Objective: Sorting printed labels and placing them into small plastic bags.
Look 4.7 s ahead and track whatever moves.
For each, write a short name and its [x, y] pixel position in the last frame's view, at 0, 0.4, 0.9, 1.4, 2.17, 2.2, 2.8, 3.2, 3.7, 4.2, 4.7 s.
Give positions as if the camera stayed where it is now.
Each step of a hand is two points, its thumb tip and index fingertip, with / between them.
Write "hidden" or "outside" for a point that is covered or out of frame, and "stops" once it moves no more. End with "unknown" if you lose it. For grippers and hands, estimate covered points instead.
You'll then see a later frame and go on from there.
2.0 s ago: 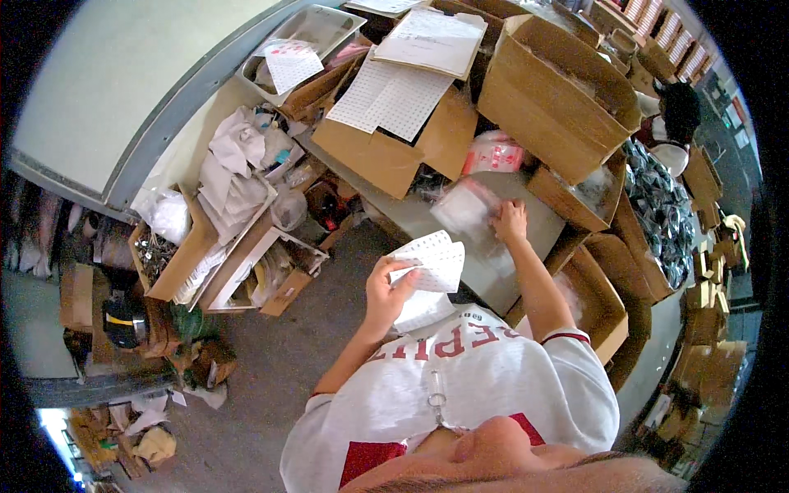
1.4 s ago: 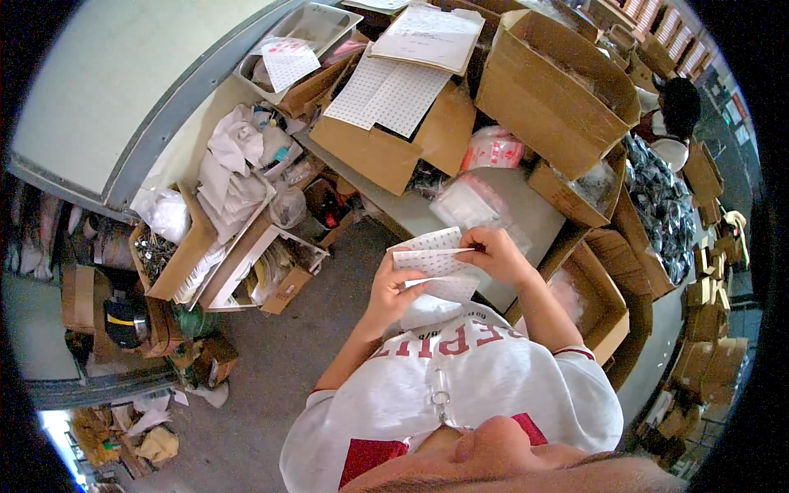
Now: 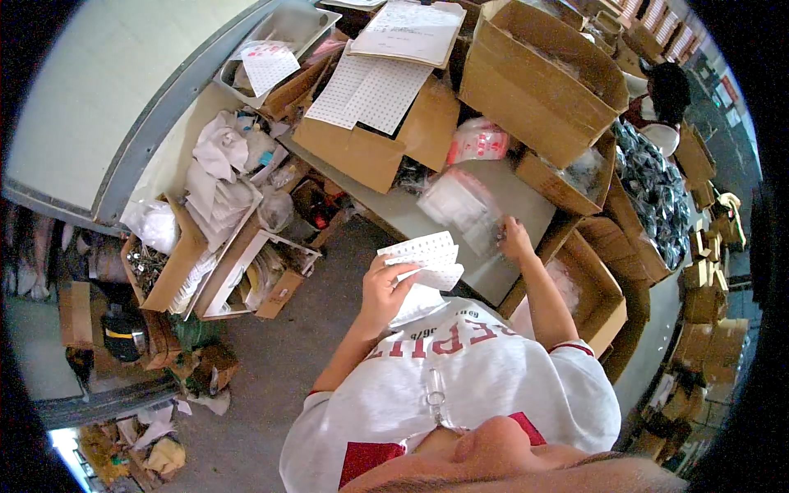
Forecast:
white printed label sheets: [424, 263] [425, 261] [423, 260] [430, 268] [439, 277] [438, 276] [432, 273] stops
small clear plastic bags: [485, 235] [481, 231] [478, 234] [503, 224] [503, 224] [503, 224] [490, 235] [484, 227] [492, 232] [481, 234] [480, 225]
left hand: [414, 275]/[416, 265] [418, 274]/[415, 264] [416, 274]/[409, 269] [421, 291]/[424, 282] [425, 303]/[434, 290] [425, 303]/[434, 290] [419, 290]/[423, 281] stops
right hand: [499, 240]/[501, 226] [482, 227]/[485, 213] [476, 211]/[483, 209] [448, 256]/[449, 245] [465, 265]/[465, 259] [468, 265]/[467, 260] [513, 237]/[516, 219] [495, 217]/[495, 207] [494, 210]/[504, 208] [494, 228]/[505, 223] [495, 220]/[504, 214]

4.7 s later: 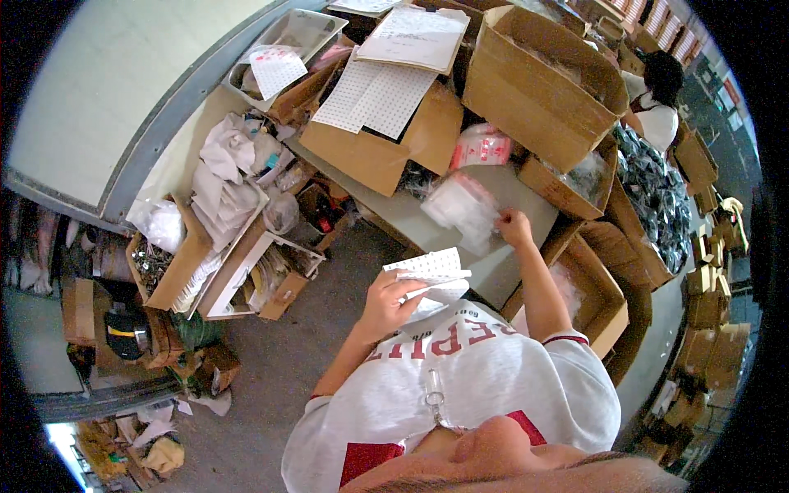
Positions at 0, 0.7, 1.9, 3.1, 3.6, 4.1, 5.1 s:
small clear plastic bags: hidden hidden [477, 215] [490, 223] [490, 223] [483, 231] [493, 242]
left hand: [422, 294]/[422, 284] [425, 274]/[421, 266] [411, 271]/[404, 266] [425, 282]/[420, 274] [431, 285]/[427, 277] [427, 284]/[422, 276] [426, 284]/[420, 276]
right hand: [496, 224]/[505, 218] [464, 273]/[460, 258] [485, 218]/[497, 201] [454, 237]/[452, 232] [444, 272]/[444, 266] [493, 242]/[498, 226] [487, 208]/[492, 207]

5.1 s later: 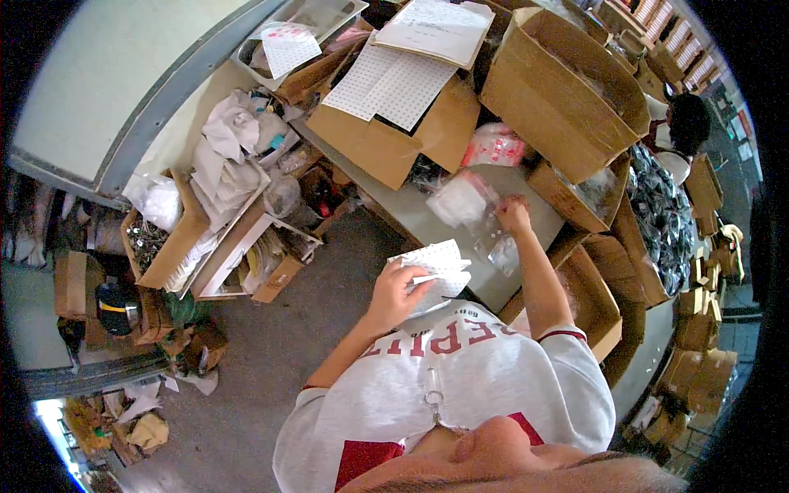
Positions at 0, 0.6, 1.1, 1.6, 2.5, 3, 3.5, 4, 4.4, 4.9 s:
white printed label sheets: [436, 269] [448, 282] [448, 281] [447, 279] [443, 277] [447, 278] [446, 274] [449, 273] [441, 271] [439, 271]
small clear plastic bags: [498, 244] [510, 236] [510, 236] [500, 239] [500, 247] [496, 239] [545, 255] hidden hidden hidden
small clear plastic bags: hidden hidden hidden hidden hidden hidden hidden hidden [480, 211] [504, 241]
left hand: [430, 283]/[425, 274] [438, 304]/[443, 293] [440, 303]/[441, 293] [437, 299]/[437, 289] [434, 298]/[436, 288] [437, 299]/[438, 288] [438, 295]/[438, 284] [439, 291]/[437, 279] [427, 290]/[426, 279] [431, 281]/[431, 271]
right hand: [495, 209]/[501, 209] [451, 267]/[449, 259] [475, 267]/[476, 263] [515, 249]/[522, 234] [491, 224]/[500, 222] [504, 241]/[525, 221] [558, 249]/[564, 241] [478, 227]/[487, 200] [460, 234]/[466, 210] [461, 266]/[459, 252]

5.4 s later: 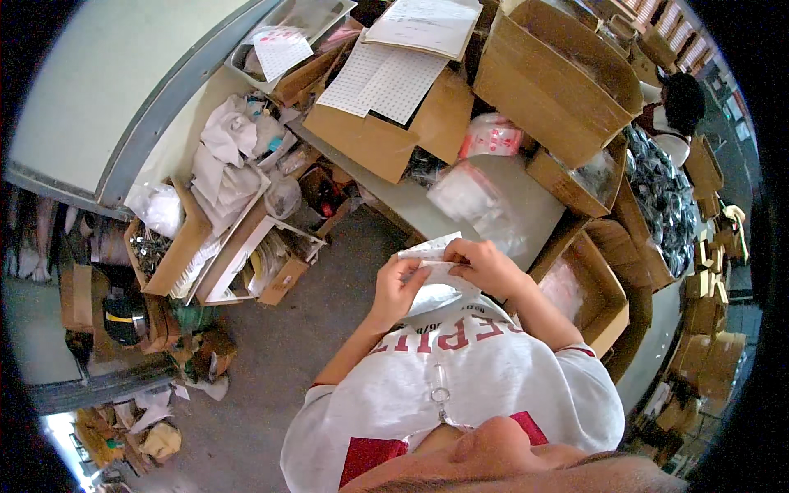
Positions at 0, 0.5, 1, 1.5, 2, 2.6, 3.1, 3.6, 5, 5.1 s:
white printed label sheets: [433, 256] [431, 255] [447, 265] [447, 265] [447, 266] [444, 265] [426, 263] [425, 265] [443, 262] [446, 262]
left hand: [427, 271]/[422, 266] [430, 269]/[425, 267] [433, 268]/[428, 267] [433, 274]/[427, 270] [435, 279]/[430, 272] [439, 281]/[438, 271] [441, 281]/[442, 270] [442, 282]/[441, 274] [431, 278]/[428, 270] [435, 281]/[432, 272]
right hand: [451, 272]/[449, 259] [444, 268]/[442, 260] [488, 254]/[492, 251] [508, 233]/[514, 217] [502, 206]/[506, 196] [446, 258]/[445, 248] [439, 266]/[439, 258] [440, 268]/[440, 262] [487, 216]/[489, 213] [480, 214]/[483, 212]

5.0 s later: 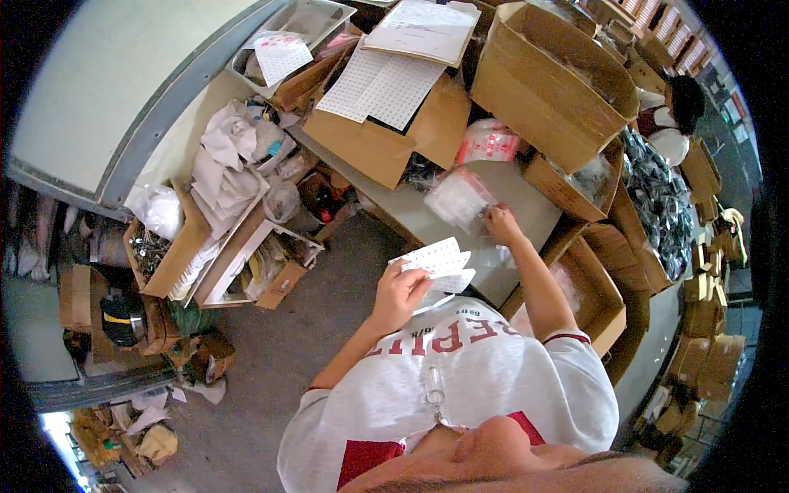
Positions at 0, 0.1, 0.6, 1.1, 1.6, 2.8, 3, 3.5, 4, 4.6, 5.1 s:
white printed label sheets: [439, 266] [442, 266] [447, 275] [442, 285] [448, 279] [446, 277] [447, 277] [447, 277] [445, 277] [443, 275] [449, 267]
small clear plastic bags: [493, 244] [491, 247] [507, 239] [507, 239] [507, 239] [495, 239] [503, 242] [501, 239] [495, 230] [489, 220] hidden
left hand: [427, 282]/[424, 274] [431, 284]/[428, 275] [439, 296]/[443, 286] [442, 306]/[448, 297] [439, 304]/[445, 293] [436, 299]/[441, 290] [437, 300]/[443, 290] [437, 300]/[442, 291] [435, 299]/[440, 290] [435, 297]/[438, 288] [439, 281]/[437, 273]
right hand: [484, 222]/[486, 218] [477, 219]/[480, 218] [444, 260]/[439, 246] [443, 274]/[439, 268] [490, 240]/[492, 235] [482, 211]/[487, 207] [504, 222]/[519, 202] [507, 236]/[524, 214] [511, 230]/[517, 216] [508, 216]/[513, 213] [534, 251]/[535, 240]

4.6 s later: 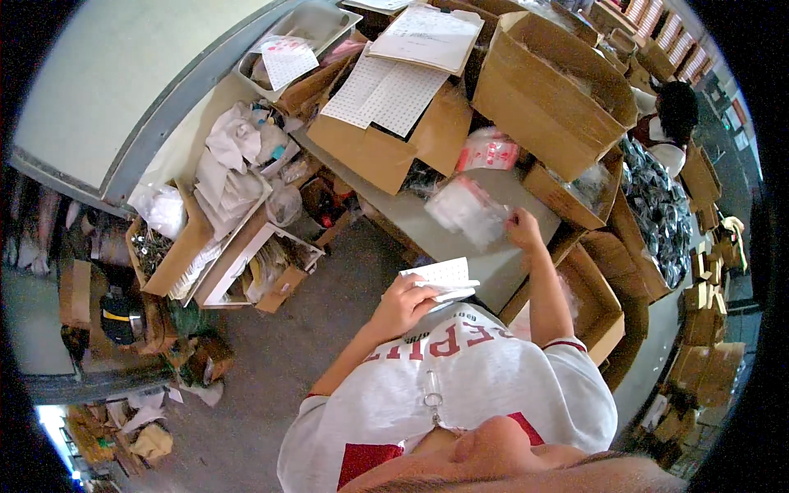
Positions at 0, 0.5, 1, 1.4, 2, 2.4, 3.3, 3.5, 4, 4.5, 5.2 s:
white printed label sheets: [441, 280] [447, 272] [428, 267] [424, 271] [419, 274] [441, 277] [429, 289] [447, 285] [442, 283] [442, 281] [428, 268]
single small clear plastic bag: hidden hidden hidden hidden hidden hidden hidden [455, 199] [463, 207] [467, 205] [509, 223]
left hand: [433, 301]/[437, 293] [437, 285]/[435, 278] [434, 286]/[433, 279] [442, 290]/[442, 279] [446, 294]/[444, 286] [447, 299]/[447, 291] [446, 316]/[451, 311] [447, 309]/[451, 305] [441, 308]/[444, 301] [440, 306]/[443, 299] [418, 283]/[416, 275]
right hand: [507, 223]/[512, 220] [532, 257]/[533, 245] [447, 287]/[450, 277] [432, 282]/[433, 272] [437, 279]/[438, 270] [446, 272]/[449, 258] [447, 279]/[436, 267] [458, 253]/[456, 235] [483, 213]/[486, 197] [486, 209]/[491, 203] [522, 222]/[527, 221]

